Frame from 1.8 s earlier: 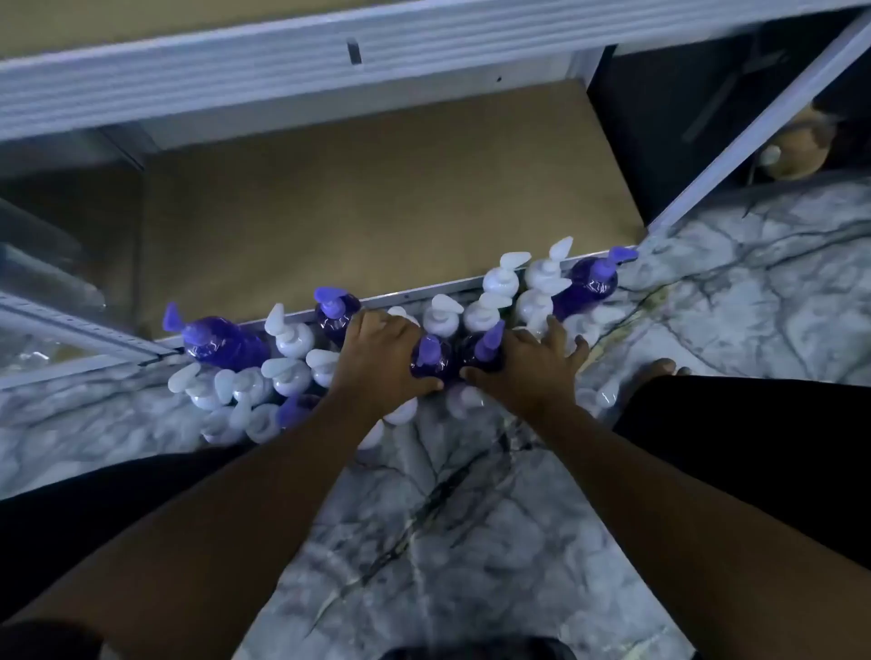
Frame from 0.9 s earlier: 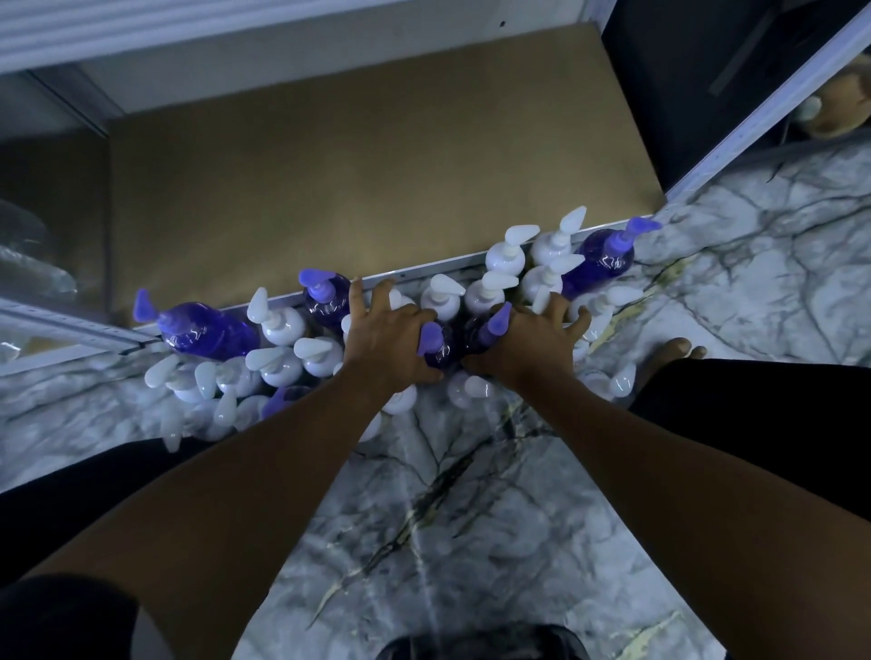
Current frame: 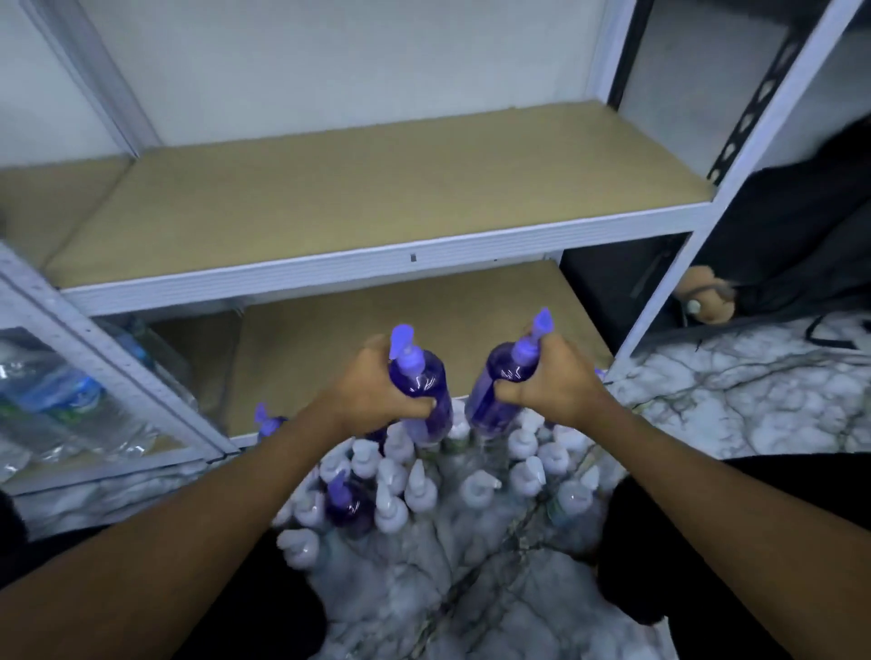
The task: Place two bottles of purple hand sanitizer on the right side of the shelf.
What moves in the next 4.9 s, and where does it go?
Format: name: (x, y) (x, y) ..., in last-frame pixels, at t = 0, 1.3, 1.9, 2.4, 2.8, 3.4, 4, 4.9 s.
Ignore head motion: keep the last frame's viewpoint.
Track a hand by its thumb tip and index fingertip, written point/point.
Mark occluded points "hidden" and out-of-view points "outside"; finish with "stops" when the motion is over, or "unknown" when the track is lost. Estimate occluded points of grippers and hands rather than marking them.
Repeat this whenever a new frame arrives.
purple pump bottle: (502, 382) (491, 305) (505, 294) (519, 264) (568, 170) (596, 136) (592, 141) (585, 95)
purple pump bottle: (419, 389) (400, 308) (410, 302) (424, 285) (462, 201) (504, 178) (505, 172) (501, 169)
left hand: (425, 403)/(409, 378) (383, 226)/(420, 271) (406, 252)/(443, 275) (448, 251)/(442, 257) (471, 155)/(490, 182) (515, 147)/(513, 167) (520, 138)/(511, 160) (507, 137)/(517, 150)
right hand: (497, 389)/(519, 361) (474, 256)/(466, 265) (482, 263)/(487, 261) (492, 282)/(499, 253) (545, 188)/(553, 161) (577, 156)/(584, 126) (553, 200)/(596, 158) (555, 139)/(582, 128)

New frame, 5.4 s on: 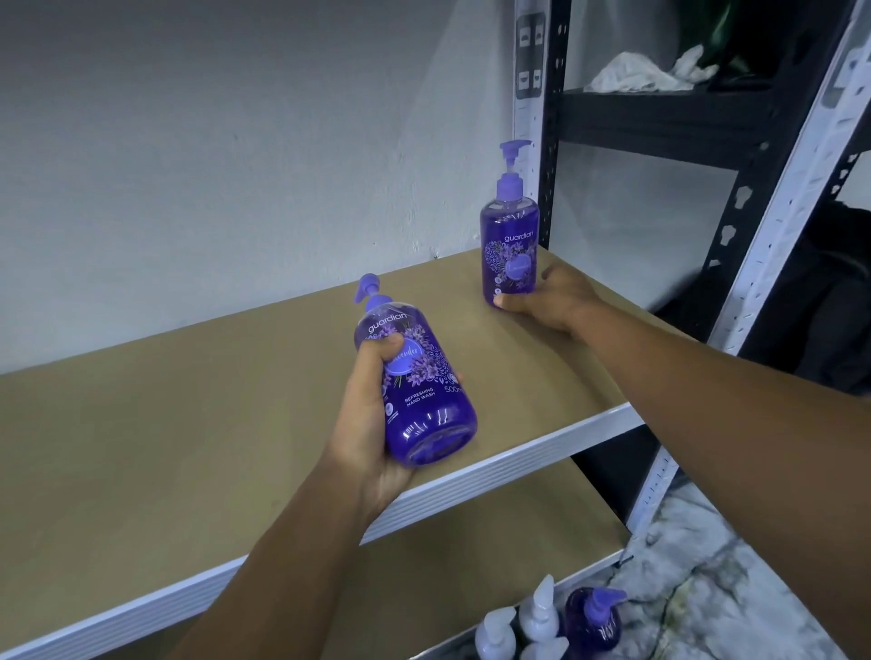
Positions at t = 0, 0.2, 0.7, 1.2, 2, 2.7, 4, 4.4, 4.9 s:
purple pump bottle: (412, 378) (418, 378) (443, 357) (473, 343) (458, 269) (455, 256) (447, 264) stops
left hand: (408, 341)/(433, 346) (420, 344)/(439, 345) (456, 338)/(427, 317) (496, 370)/(457, 305) (485, 318)/(436, 303) (466, 310)/(429, 298) outside outside outside
right hand: (487, 294)/(527, 281) (509, 307)/(538, 307) (536, 358)/(558, 329) (535, 360)/(558, 332) (535, 359)/(556, 332) (535, 359)/(556, 336) outside outside (569, 643)/(618, 627)

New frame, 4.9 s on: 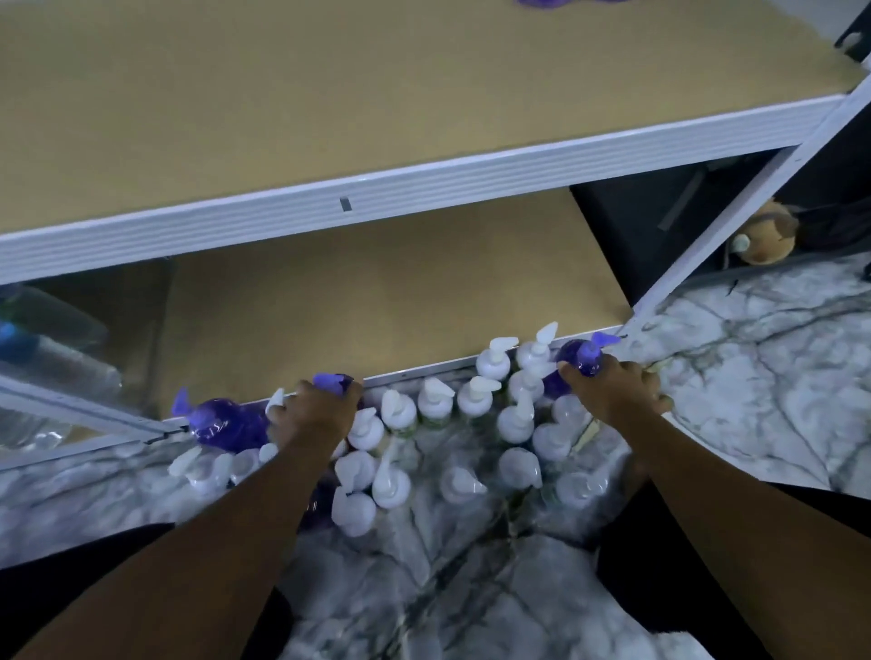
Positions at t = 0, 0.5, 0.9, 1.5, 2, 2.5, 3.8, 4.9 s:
purple pump bottle: (574, 365) (574, 364) (577, 362) (593, 357) (644, 310) (540, 316) (296, 266) (671, 271)
purple pump bottle: (331, 389) (335, 380) (339, 379) (342, 376) (306, 355) (42, 316) outside (441, 317)
left hand: (355, 375)/(307, 394) (356, 366)/(294, 389) (358, 359)/(305, 387) (366, 367)/(319, 381) (354, 340)/(289, 323) outside/(22, 114) (62, 140)/(179, 181) (514, 245)/(451, 217)
right hand: (561, 363)/(604, 364) (556, 349)/(598, 362) (557, 367)/(587, 370) (574, 371)/(609, 366) (634, 319)/(666, 298) (576, 155)/(579, 194) (256, 139)/(266, 179) (574, 284)/(597, 184)

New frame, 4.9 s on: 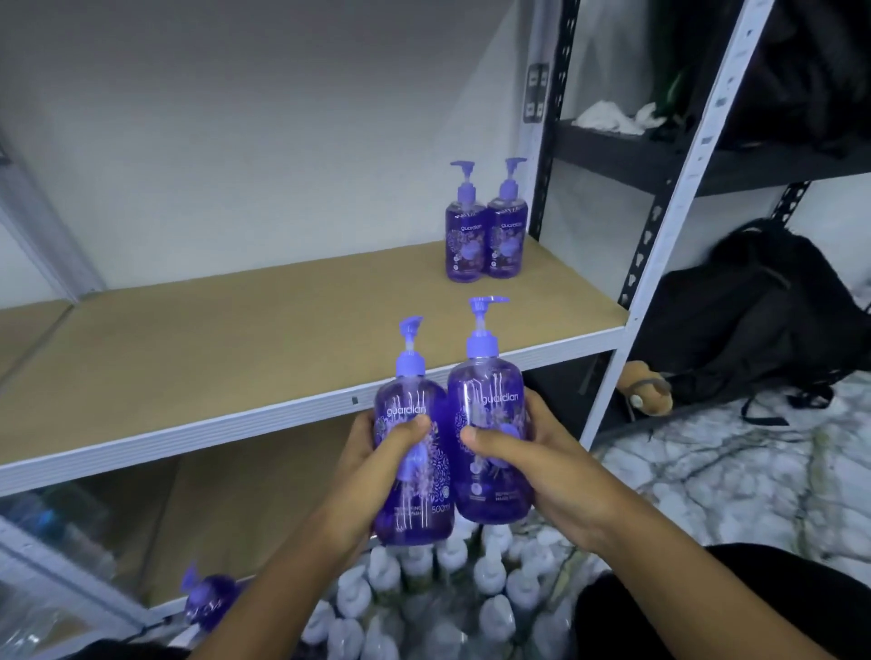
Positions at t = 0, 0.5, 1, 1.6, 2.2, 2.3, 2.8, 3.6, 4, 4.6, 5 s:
purple pump bottle: (489, 433) (531, 294) (542, 288) (530, 275) (520, 250) stops
purple pump bottle: (412, 455) (440, 328) (452, 318) (450, 316) (449, 319) (450, 319) (450, 319) (472, 278) (479, 287) (471, 261) (471, 256)
left hand: (441, 426)/(417, 411) (460, 309)/(452, 304) (473, 296)/(459, 294) (469, 294)/(461, 295) (466, 295)/(459, 294) (466, 295)/(460, 295) (466, 295)/(460, 295) (507, 267)/(468, 247) (511, 307)/(467, 264) (489, 299)/(460, 276) (490, 293)/(461, 270)
right hand: (467, 440)/(477, 396) (503, 300)/(530, 272) (520, 301)/(548, 267) (507, 309)/(543, 281) (505, 286)/(533, 266) (505, 286)/(532, 266) (506, 285)/(537, 271) (538, 311)/(559, 298) stops

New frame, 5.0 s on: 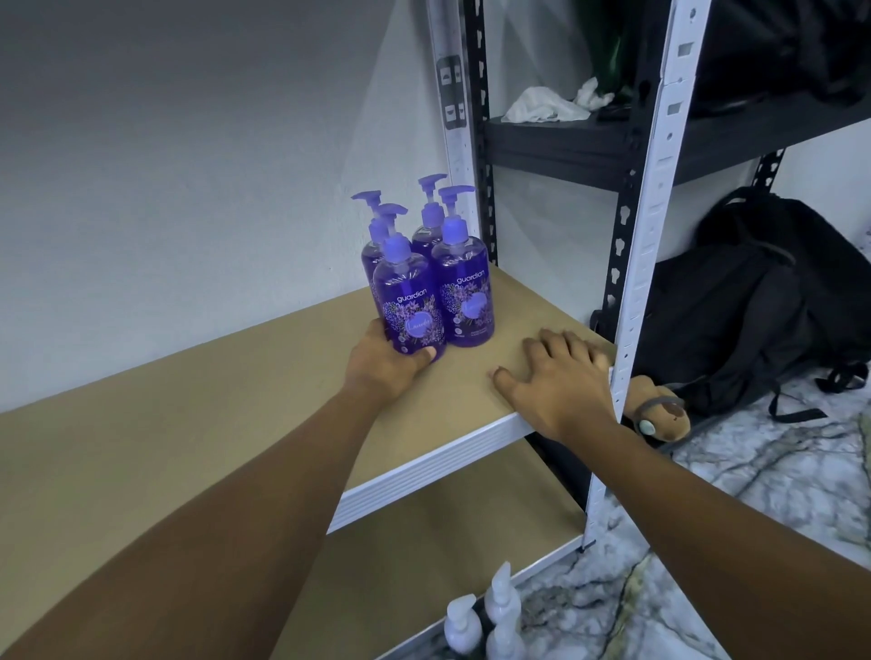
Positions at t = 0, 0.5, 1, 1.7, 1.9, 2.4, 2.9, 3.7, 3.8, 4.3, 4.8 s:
left hand: (434, 350)/(396, 324) (380, 389)/(382, 392) outside outside outside outside outside outside outside outside outside
right hand: (499, 366)/(526, 340) (501, 373)/(524, 346) (348, 511)/(356, 483) outside outside outside outside outside outside outside outside

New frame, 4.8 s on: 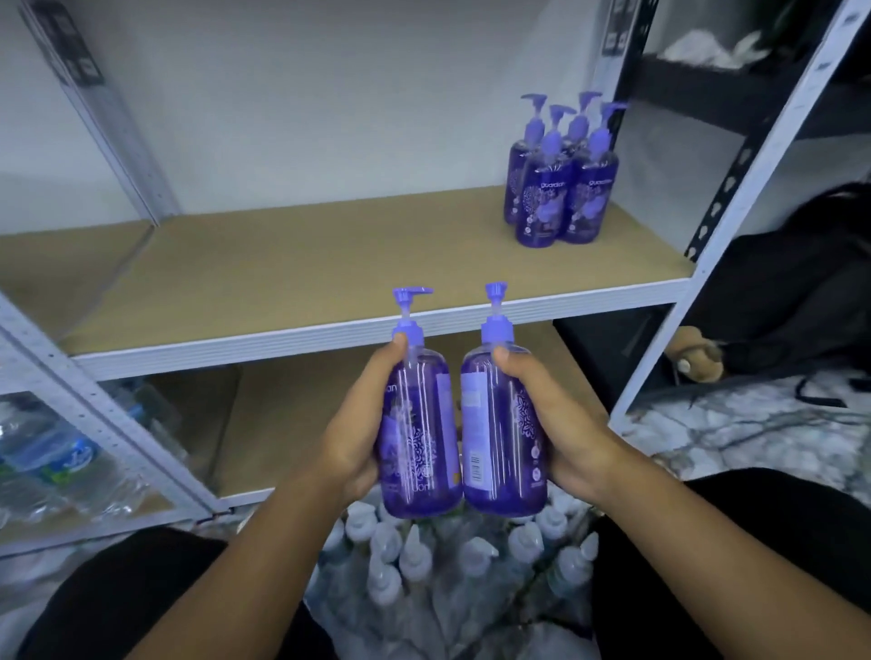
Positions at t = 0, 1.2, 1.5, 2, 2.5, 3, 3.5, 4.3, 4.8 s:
purple pump bottle: (418, 426) (453, 391) (479, 294) (499, 260) (486, 258) (490, 260) (490, 259) (540, 242) (538, 232)
purple pump bottle: (502, 425) (543, 369) (593, 257) (629, 211) (627, 221) (609, 214) stops
left hand: (415, 342)/(446, 372) (499, 393)/(455, 346) (521, 273)/(507, 268) (536, 228)/(522, 222) (524, 227)/(513, 226) (524, 226)/(517, 223) (523, 226)/(516, 222) (598, 235)/(564, 197) (575, 264)/(539, 237)
right hand: (484, 356)/(468, 372) (528, 358)/(534, 331) (569, 248)/(591, 228) (610, 218)/(643, 185) (594, 258)/(636, 216) (590, 249)/(625, 228) (591, 246)/(624, 229) (610, 266)/(628, 255) (609, 265)/(629, 252)

